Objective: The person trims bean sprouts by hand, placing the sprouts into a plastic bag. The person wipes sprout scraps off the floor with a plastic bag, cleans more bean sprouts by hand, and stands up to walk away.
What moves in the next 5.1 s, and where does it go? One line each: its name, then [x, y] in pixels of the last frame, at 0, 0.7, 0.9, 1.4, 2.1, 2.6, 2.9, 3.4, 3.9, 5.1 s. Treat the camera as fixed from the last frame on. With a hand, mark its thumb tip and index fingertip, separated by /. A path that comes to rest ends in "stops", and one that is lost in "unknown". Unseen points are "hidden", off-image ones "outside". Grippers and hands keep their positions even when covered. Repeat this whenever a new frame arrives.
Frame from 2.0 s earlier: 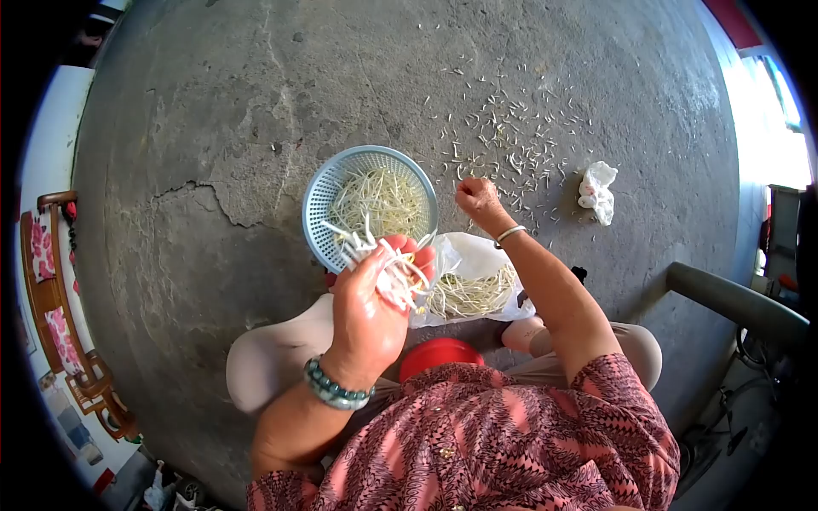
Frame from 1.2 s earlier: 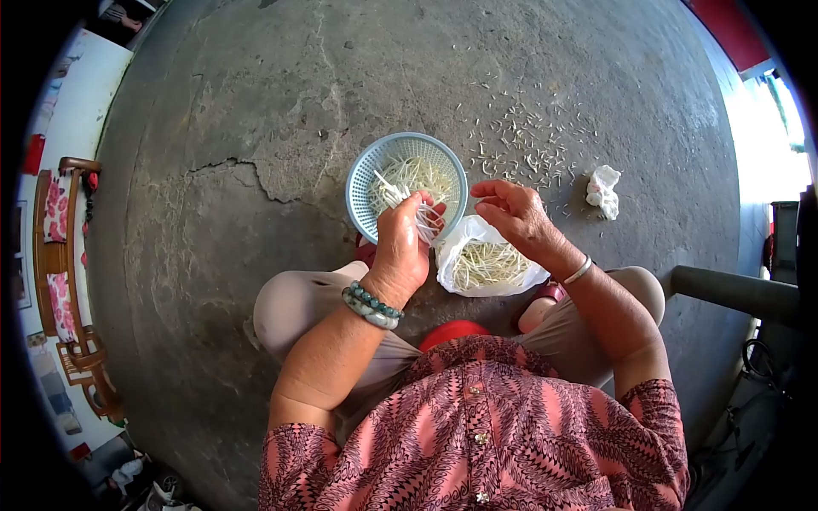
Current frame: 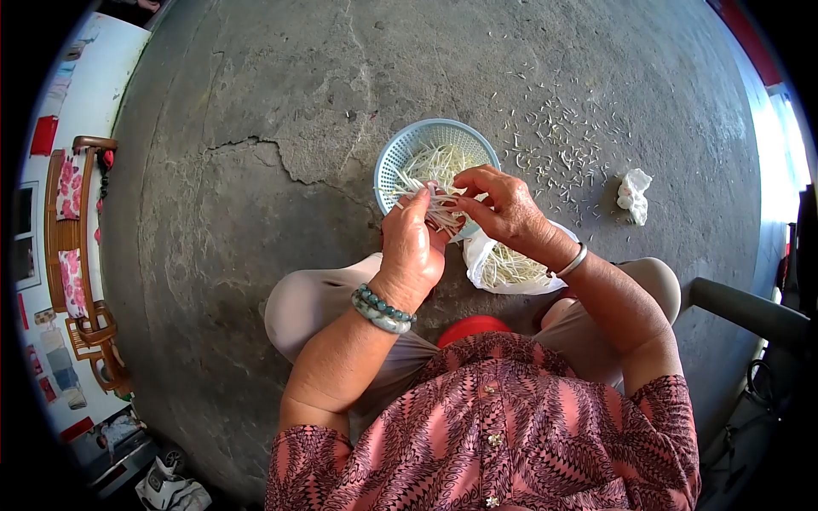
handful of bean sprouts: [433, 204] [433, 190] [433, 185] [427, 184] [436, 198] [444, 204] [449, 204] [442, 199] [441, 199] [431, 194]
right hand: [463, 204]/[461, 186] [450, 226]/[448, 216] [444, 231]/[443, 218] [452, 215]/[450, 213] [569, 183]/[561, 159] [529, 199]/[525, 188] [500, 216]/[495, 207] [470, 207]/[475, 201] [471, 199]/[478, 197] [476, 192]/[478, 194]

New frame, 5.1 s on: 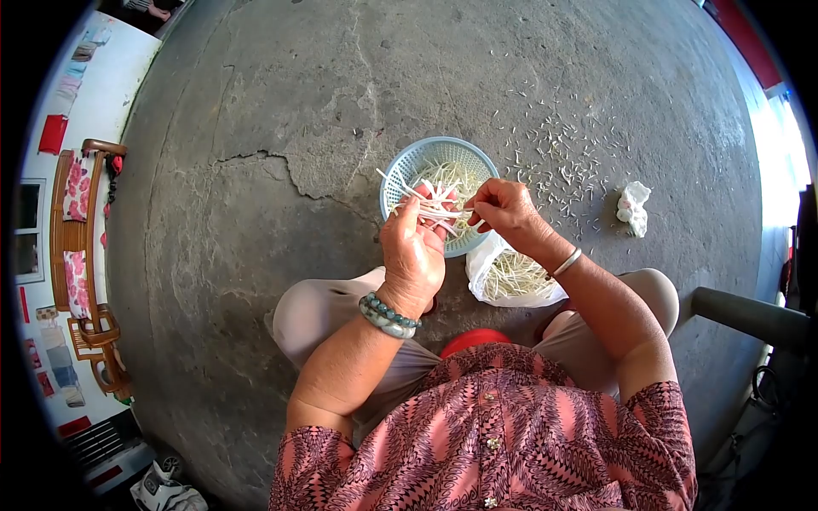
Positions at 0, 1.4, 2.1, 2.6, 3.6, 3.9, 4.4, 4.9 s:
left hand: [411, 196]/[428, 189] [412, 195]/[430, 186] [426, 206]/[446, 194] [437, 203]/[456, 191] [421, 196]/[444, 186] [419, 197]/[442, 187] [420, 195]/[440, 190] [405, 195]/[425, 186]
right hand: [475, 206]/[478, 208] [466, 215]/[464, 208] [460, 218]/[460, 214] [468, 214]/[467, 211] [479, 201]/[469, 216] [476, 205]/[470, 219] [482, 209]/[476, 219] [531, 201]/[526, 183]

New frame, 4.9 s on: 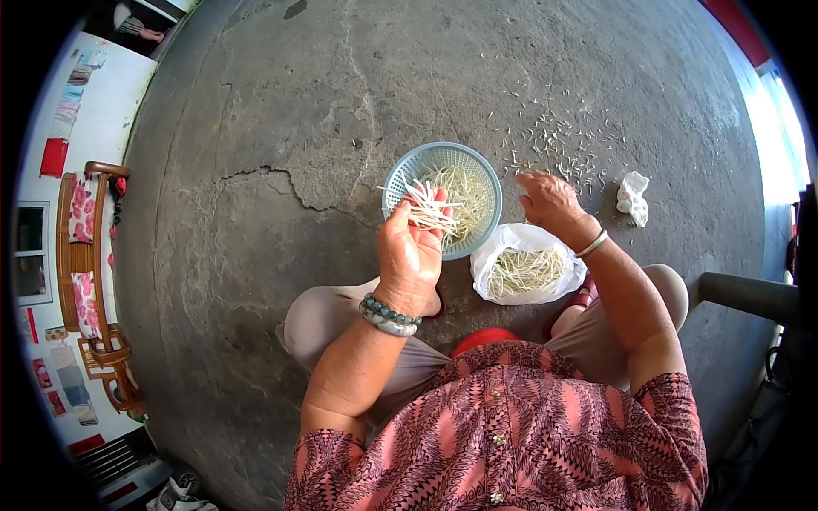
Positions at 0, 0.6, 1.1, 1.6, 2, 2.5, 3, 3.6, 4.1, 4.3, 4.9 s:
handful of bean sprouts: [428, 208] [434, 211] [441, 210] [443, 211] [445, 217] [453, 214] [449, 216] [432, 214] [427, 193] [422, 202] [426, 211]
left hand: [404, 199]/[422, 189] [410, 205]/[430, 188] [425, 208]/[447, 190] [437, 213]/[455, 196] [429, 208]/[449, 193] [436, 206]/[455, 196] [464, 209]/[463, 213] [428, 206]/[431, 214] [427, 191]/[433, 194] [424, 194]/[432, 204] [403, 198]/[424, 189]
right hand: [527, 198]/[521, 181] [484, 215]/[479, 208] [464, 223]/[460, 218] [456, 221]/[464, 218] [464, 218]/[464, 221] [485, 177]/[480, 188] [481, 190]/[481, 193] [553, 166]/[547, 159] [574, 181]/[571, 166] [584, 196]/[581, 184] [591, 237]/[589, 225]

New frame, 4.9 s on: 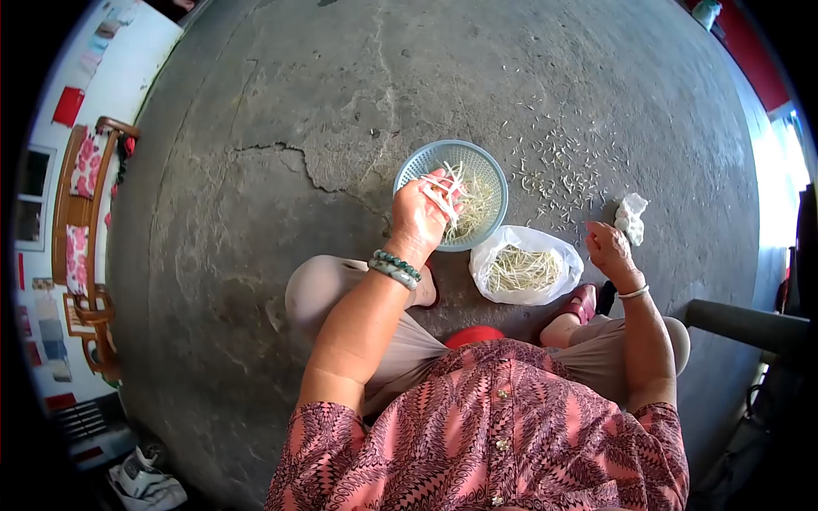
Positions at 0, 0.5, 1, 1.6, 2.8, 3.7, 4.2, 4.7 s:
left hand: [423, 176]/[442, 172] [430, 178]/[448, 176] [430, 178]/[448, 176] [439, 185]/[459, 180] [461, 196]/[445, 175] [480, 255]/[479, 251] [500, 266]/[484, 264] [522, 270]/[519, 279]
right hand: [589, 240]/[589, 228] [586, 248]/[584, 235] [523, 243]/[520, 235] [476, 226]/[474, 236] [522, 210]/[514, 207] [595, 263]/[595, 259] [579, 273]/[575, 263] [585, 282]/[575, 274]

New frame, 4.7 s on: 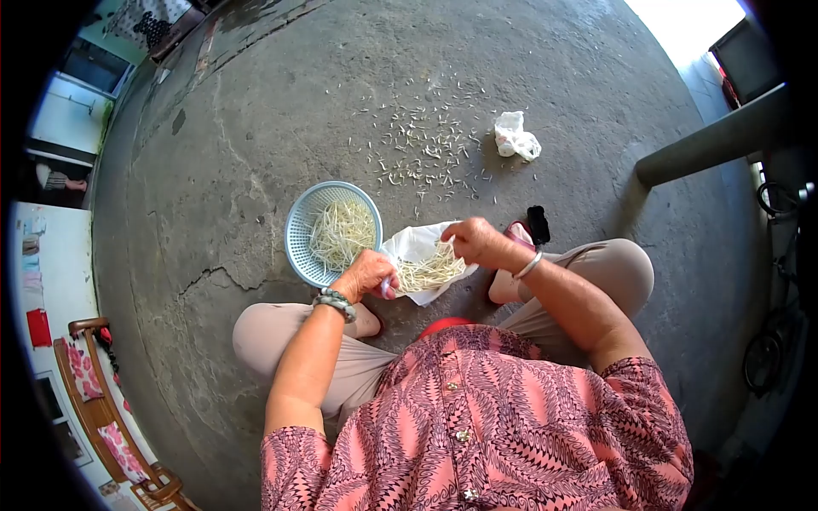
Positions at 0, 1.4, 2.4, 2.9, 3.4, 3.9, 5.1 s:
small crumpled white plastic bag: [515, 137] [510, 134] [407, 102] [366, 95] [338, 123] [377, 86] [469, 76]
bean sprout scraps: [422, 143] [422, 143] [421, 151] [409, 151] [397, 158] [412, 148] [436, 163]
left hand: [393, 271]/[396, 280] [363, 229]/[364, 212] [328, 189]/[333, 187] [316, 187]/[320, 182] [322, 191]/[326, 187] [322, 188]/[326, 183] [339, 188]/[345, 184]
right hand: [460, 242]/[447, 241] [496, 144]/[507, 129] [417, 105]/[412, 103] [376, 98]/[371, 97] [351, 125]/[344, 124] [386, 93]/[379, 89] [474, 86]/[471, 80]

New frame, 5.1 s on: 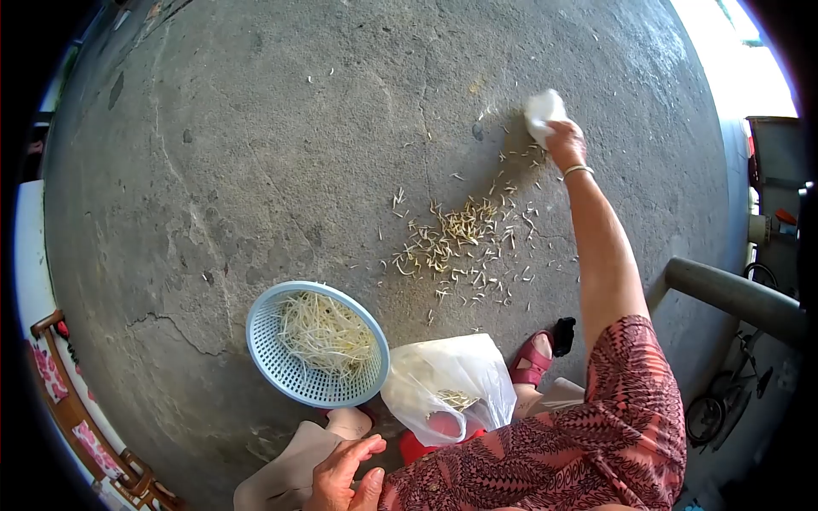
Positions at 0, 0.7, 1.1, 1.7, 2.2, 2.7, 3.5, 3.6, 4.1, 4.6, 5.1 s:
small crumpled white plastic bag: [546, 116] [545, 171] [609, 246] [587, 174] [513, 118] [405, 238] [456, 283] [468, 281] stops
bean sprout scraps: [464, 235] [461, 240] [459, 241] [456, 239] [459, 240] [461, 265] [466, 223] stops
left hand: [380, 471]/[380, 444] [378, 474]/[378, 446] [375, 483]/[379, 455] [377, 484]/[377, 457] [369, 473]/[367, 444] [372, 485]/[369, 454] [399, 509]/[397, 487] [406, 507]/[405, 488] [420, 489]/[415, 475] [482, 468]/[488, 456] [437, 441]/[430, 440]
right hand: [550, 136]/[547, 122] [548, 197]/[542, 185] [604, 253]/[604, 247] [579, 174]/[582, 173] [517, 138]/[515, 123] [433, 247]/[414, 250] [491, 309]/[473, 299] [491, 323]/[479, 312] [490, 434]/[489, 414] [515, 426]/[515, 414] [540, 437]/[539, 430]

